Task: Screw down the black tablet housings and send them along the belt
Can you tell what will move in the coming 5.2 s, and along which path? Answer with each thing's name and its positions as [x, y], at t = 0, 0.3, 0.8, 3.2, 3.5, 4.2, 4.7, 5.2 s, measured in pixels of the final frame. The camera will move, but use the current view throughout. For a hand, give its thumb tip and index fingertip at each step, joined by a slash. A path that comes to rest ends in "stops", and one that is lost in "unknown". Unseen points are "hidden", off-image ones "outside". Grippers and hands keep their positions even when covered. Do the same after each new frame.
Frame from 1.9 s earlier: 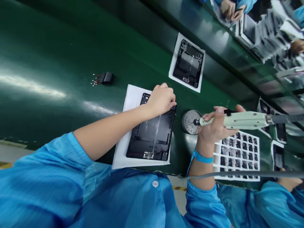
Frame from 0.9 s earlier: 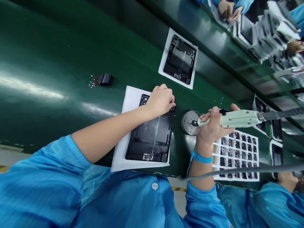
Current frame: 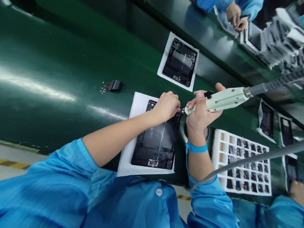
pale green electric screwdriver: [222, 100] [221, 100] [216, 103] [227, 127] [227, 130] [229, 133] [230, 136] [234, 143]
black tablet housing on white sheet: [180, 62] [180, 62] [180, 62] [180, 62] [188, 48] [169, 151] [164, 146] [164, 146]
bunch of small black wired parts: [114, 85] [114, 85] [114, 85] [114, 85] [114, 85] [114, 85] [126, 89] [207, 136]
left hand: [177, 108]/[176, 110] [177, 108]/[176, 111] [178, 109]/[177, 111] [147, 50]/[142, 42] [153, 51]/[146, 44] [140, 137]/[139, 126] [130, 93]/[126, 88] [211, 133]/[196, 134]
right hand: [201, 92]/[214, 83] [200, 92]/[213, 84] [194, 95]/[208, 89] [215, 122]/[221, 118] [215, 123]/[220, 119] unknown

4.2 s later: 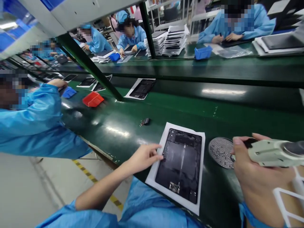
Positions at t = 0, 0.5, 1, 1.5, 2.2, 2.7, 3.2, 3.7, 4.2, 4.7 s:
pale green electric screwdriver: [255, 148] [253, 151] [243, 154] [233, 151] [231, 151] [235, 153] [235, 153] [234, 152] [254, 151] [272, 147]
bunch of small black wired parts: [146, 122] [152, 121] [203, 145] [202, 144] [202, 144] [203, 146] [204, 147] [203, 147] [142, 119] [143, 121]
left hand: [162, 154]/[163, 146] [155, 123]/[153, 121] [200, 141]/[199, 146] [200, 148]/[199, 140] [199, 149]/[199, 141] [200, 151]/[200, 143] [201, 153]/[201, 145] [202, 155]/[203, 144] [143, 121]/[142, 120] [146, 119]/[146, 120]

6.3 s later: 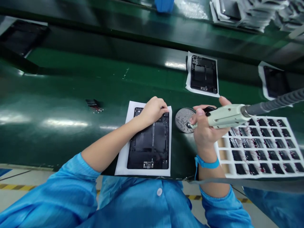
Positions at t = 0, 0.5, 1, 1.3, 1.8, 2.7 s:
pale green electric screwdriver: [224, 117] [202, 92] [193, 93] [211, 96] [222, 111] [193, 95]
right hand: [199, 110]/[217, 98] [180, 89]/[194, 80] [173, 91]/[185, 84] [186, 93]/[201, 85] [201, 105]/[217, 99] [172, 91]/[185, 82]

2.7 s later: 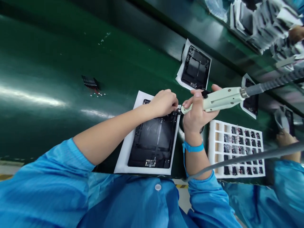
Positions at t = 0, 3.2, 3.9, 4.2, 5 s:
pale green electric screwdriver: [219, 100] hidden [224, 122] [224, 123] [221, 119]
black tablet housing on white sheet: [196, 68] [179, 64] [154, 131] stops
left hand: [173, 107]/[174, 110] [173, 65]/[169, 63] [110, 108]/[109, 104] [92, 83]/[89, 81] [172, 104]/[169, 106]

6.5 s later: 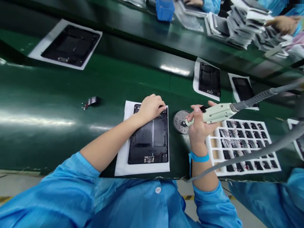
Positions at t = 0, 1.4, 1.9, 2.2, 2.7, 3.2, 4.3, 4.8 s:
pale green electric screwdriver: [215, 113] [196, 92] [190, 93] [222, 107] [213, 112] [203, 91] [200, 93] [204, 94]
left hand: [165, 107]/[164, 110] [167, 107]/[166, 109] [166, 107]/[165, 109] [166, 107]/[165, 109] [166, 107]/[165, 109] [166, 107]/[165, 108] [164, 107]/[167, 108] [168, 113]/[169, 113]
right hand: [197, 107]/[207, 104] [178, 88]/[189, 85] [173, 87]/[182, 86] [196, 99]/[207, 97] [193, 105]/[204, 102] [184, 88]/[195, 82] [180, 86]/[190, 83] [185, 87]/[196, 84]

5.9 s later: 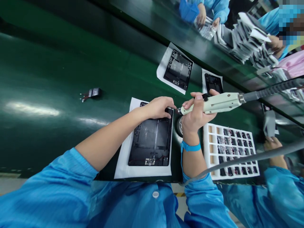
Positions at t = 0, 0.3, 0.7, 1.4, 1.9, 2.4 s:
pale green electric screwdriver: [218, 103] [215, 103] [216, 104] [215, 104] [209, 102] [202, 100]
left hand: [169, 117]/[175, 112] [169, 115]/[173, 114] [171, 116]/[171, 117] [170, 117]/[171, 117] [167, 106]/[175, 107] [166, 106]/[173, 108]
right hand: [200, 94]/[208, 93] [199, 94]/[206, 92] [199, 95]/[206, 93] [198, 95]/[206, 93] [193, 94]/[201, 92] [186, 93]/[193, 91]

